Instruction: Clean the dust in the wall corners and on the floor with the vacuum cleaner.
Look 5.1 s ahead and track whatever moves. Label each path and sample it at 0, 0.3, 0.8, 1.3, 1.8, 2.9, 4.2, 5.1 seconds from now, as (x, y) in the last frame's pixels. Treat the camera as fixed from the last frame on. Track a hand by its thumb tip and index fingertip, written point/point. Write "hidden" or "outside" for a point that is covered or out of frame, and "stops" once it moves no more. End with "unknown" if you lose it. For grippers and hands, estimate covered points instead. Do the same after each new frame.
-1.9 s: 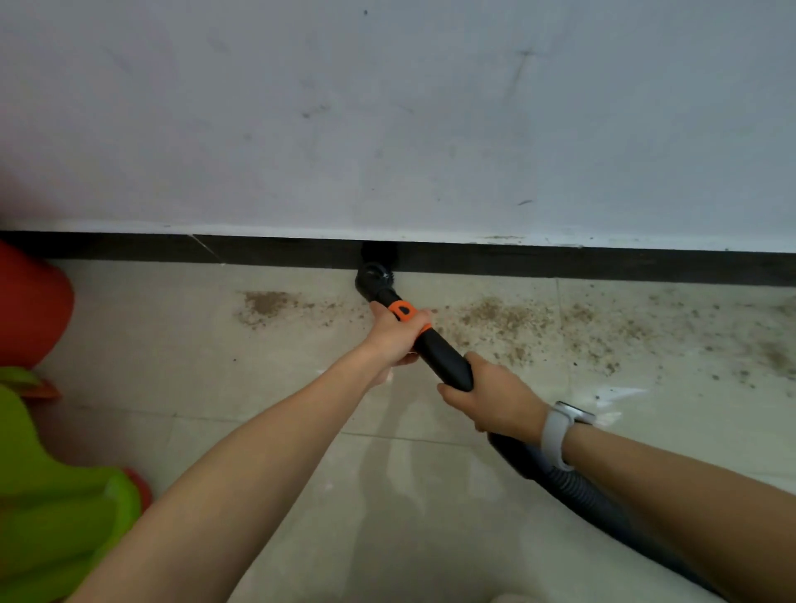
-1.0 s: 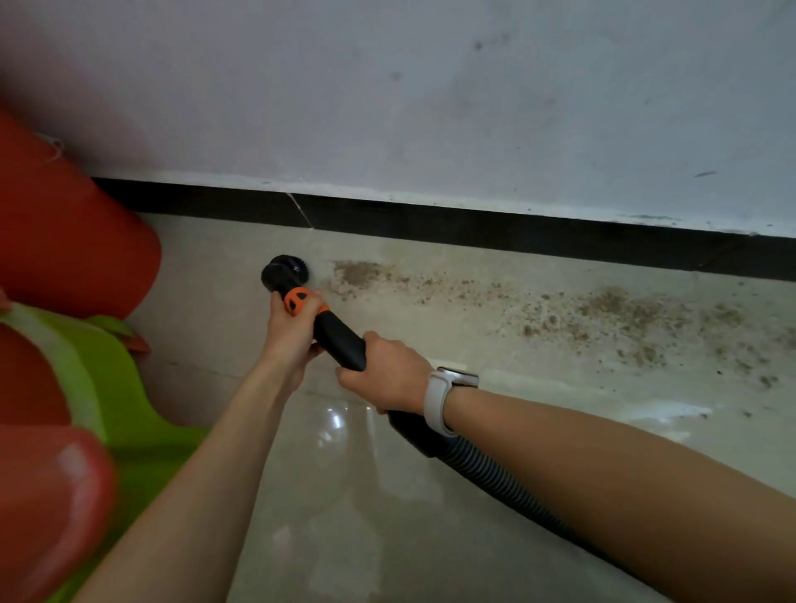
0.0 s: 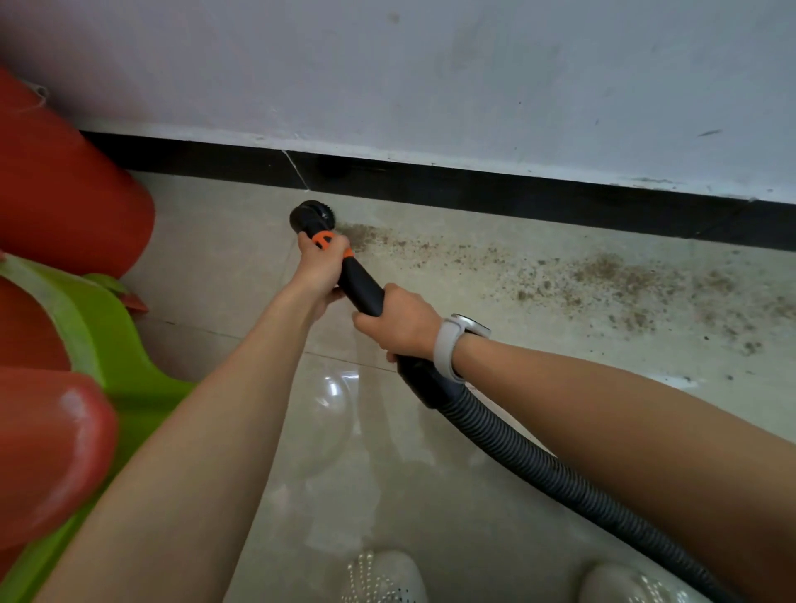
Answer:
black vacuum hose with orange collar and brush nozzle: (358, 285) (400, 361) (370, 291) (400, 354) (401, 332) (410, 322) (438, 334) (446, 322)
left hand: (343, 242)/(307, 231) (372, 313)/(336, 290) (356, 247)/(327, 236) (378, 300)/(353, 278) (385, 283)/(357, 261) (394, 273)/(354, 250) (425, 281)/(413, 287) (430, 268)/(418, 278)
right hand: (355, 315)/(374, 310) (398, 394)/(423, 381) (368, 324)/(389, 315) (393, 385)/(422, 379) (396, 364)/(424, 360) (403, 353)/(425, 351) (424, 348)/(448, 359) (427, 331)/(450, 348)

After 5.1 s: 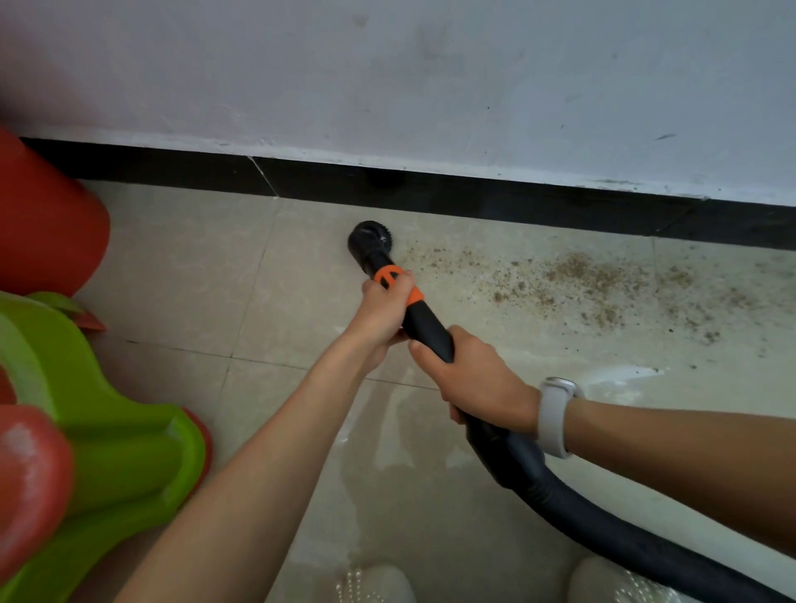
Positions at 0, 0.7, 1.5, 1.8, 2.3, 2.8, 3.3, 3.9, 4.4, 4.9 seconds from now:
black vacuum hose with orange collar and brush nozzle: (425, 327) (432, 308) (393, 367) (475, 368) (390, 420) (549, 429) (498, 348) (519, 322) (579, 370) (622, 336)
left hand: (407, 273)/(395, 284) (416, 252)/(405, 267) (375, 310)/(364, 318) (457, 305)/(432, 310) (365, 358)/(347, 362) (528, 357)/(496, 359) (483, 292)/(457, 297) (512, 268)/(480, 274) (558, 312)/(527, 308) (603, 279)/(572, 280)
right hand: (407, 339)/(431, 354) (414, 317)/(437, 335) (378, 384)/(403, 398) (459, 383)/(477, 403) (374, 445)/(399, 459) (539, 452)/(558, 473) (492, 364)/(516, 386) (520, 334)/(537, 359) (579, 389)/(606, 406) (622, 348)/(648, 368)

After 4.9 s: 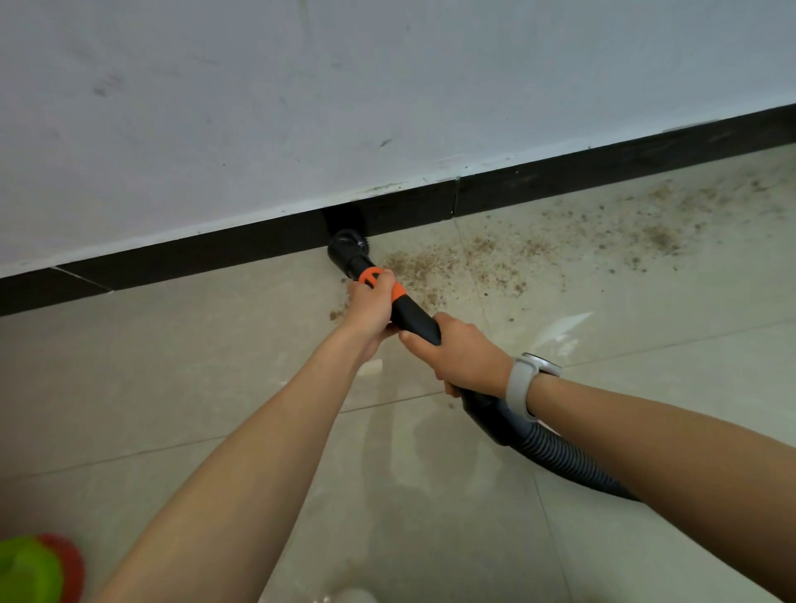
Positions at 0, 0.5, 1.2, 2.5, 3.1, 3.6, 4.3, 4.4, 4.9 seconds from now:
black vacuum hose with orange collar and brush nozzle: (413, 318) (447, 313) (426, 346) (507, 336) (493, 307) (466, 323) (457, 359) (459, 350) (471, 369)
left hand: (388, 273)/(376, 281) (426, 265)/(414, 273) (407, 295)/(400, 303) (493, 277)/(471, 281) (475, 256)/(455, 261) (446, 271)/(430, 274) (436, 302)/(422, 303) (442, 294)/(428, 297) (445, 306)/(427, 300)
right hand: (397, 332)/(425, 341) (432, 326)/(455, 340) (410, 363)/(436, 377) (490, 343)/(506, 366) (478, 315)/(499, 333) (452, 333)/(477, 349) (441, 371)/(466, 389) (440, 361)/(465, 381) (454, 386)/(479, 398)

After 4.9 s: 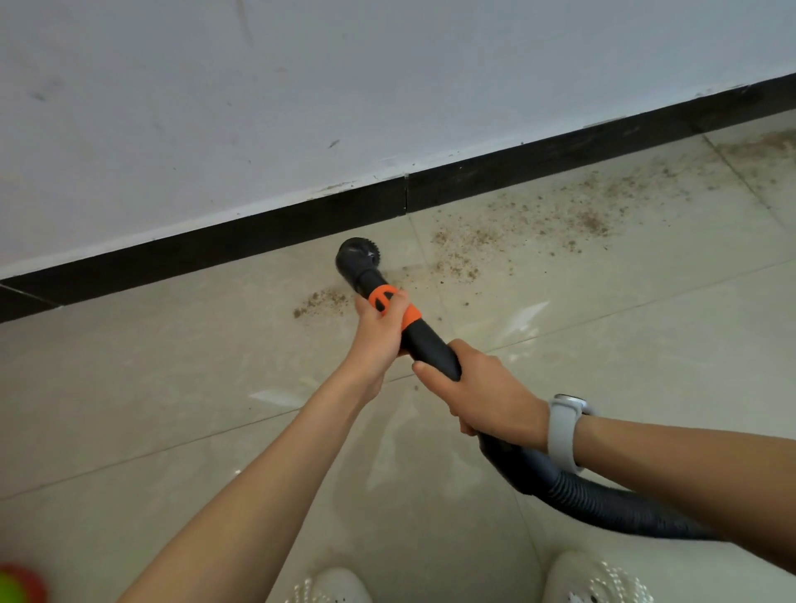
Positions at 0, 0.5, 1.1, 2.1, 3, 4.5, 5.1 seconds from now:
black vacuum hose with orange collar and brush nozzle: (428, 347) (338, 408) (413, 377) (337, 373) (463, 313) (390, 382) (355, 461)
left hand: (400, 291)/(385, 289) (304, 359)/(300, 356) (386, 320)/(376, 317) (313, 325)/(305, 330) (448, 263)/(424, 268) (354, 338)/(333, 334) (306, 422)/(269, 432)
right hand: (412, 361)/(435, 371) (322, 430)/(351, 433) (395, 392)/(417, 404) (330, 401)/(348, 401) (449, 333)/(461, 341) (380, 405)/(396, 401) (349, 494)/(366, 485)

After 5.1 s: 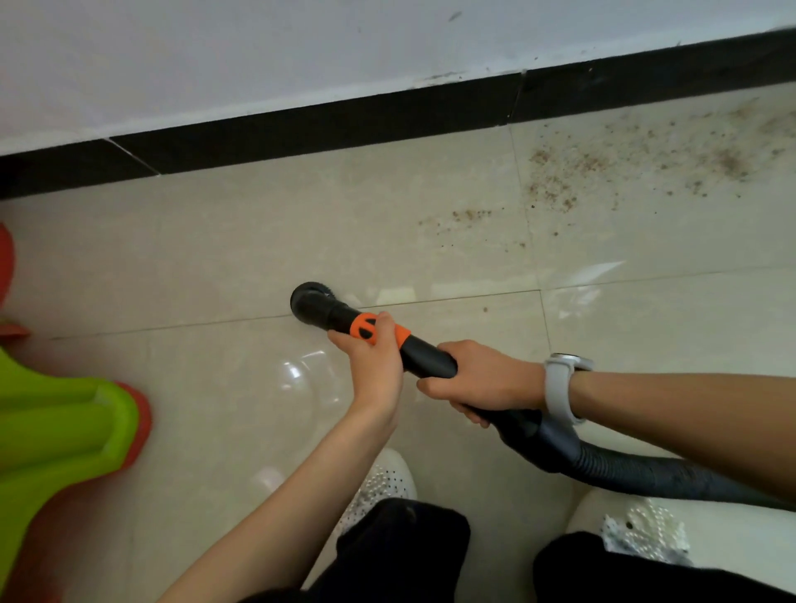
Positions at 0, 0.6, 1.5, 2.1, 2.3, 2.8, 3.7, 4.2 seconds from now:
black vacuum hose with orange collar and brush nozzle: (424, 358) (510, 343) (528, 345) (516, 300) (570, 297) (493, 273) (463, 304) (440, 342)
left hand: (382, 314)/(344, 319) (474, 285)/(417, 281) (518, 302)/(482, 269) (423, 334)/(387, 298) (424, 335)/(386, 300) (425, 334)/(386, 299) (335, 366)/(293, 351) (315, 383)/(273, 363)
right hand: (418, 383)/(434, 379) (492, 365)/(516, 368) (512, 348)/(532, 317) (500, 298)/(519, 258) (549, 294)/(572, 265) (471, 276)/(481, 258) (439, 309)/(445, 278) (417, 346)/(417, 317)

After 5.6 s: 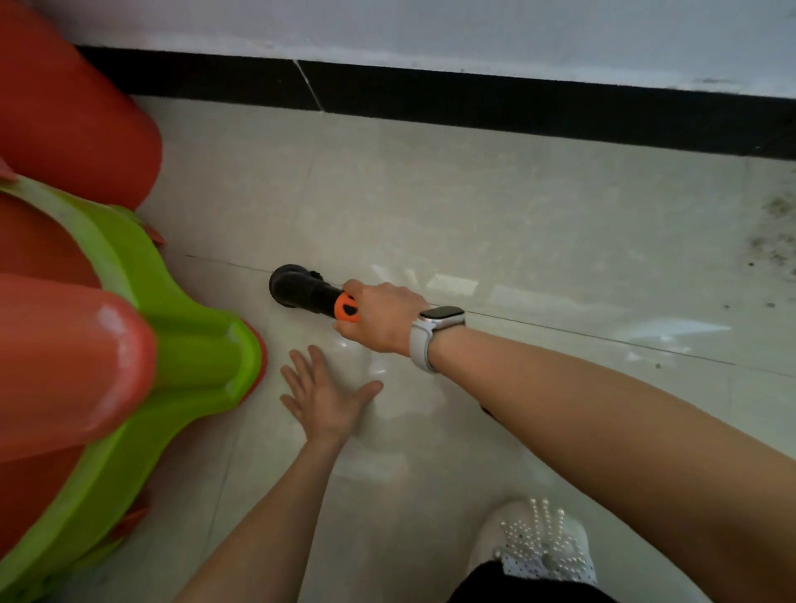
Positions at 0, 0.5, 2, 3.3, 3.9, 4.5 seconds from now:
black vacuum hose with orange collar and brush nozzle: (350, 308) (450, 326) outside outside outside outside
left hand: (378, 376)/(305, 344) (374, 378)/(302, 342) (632, 429)/(612, 348) (640, 409)/(637, 353) (684, 425)/(686, 348) (693, 418)/(698, 344)
right hand: (336, 313)/(344, 294) (434, 335)/(433, 307) outside outside outside outside

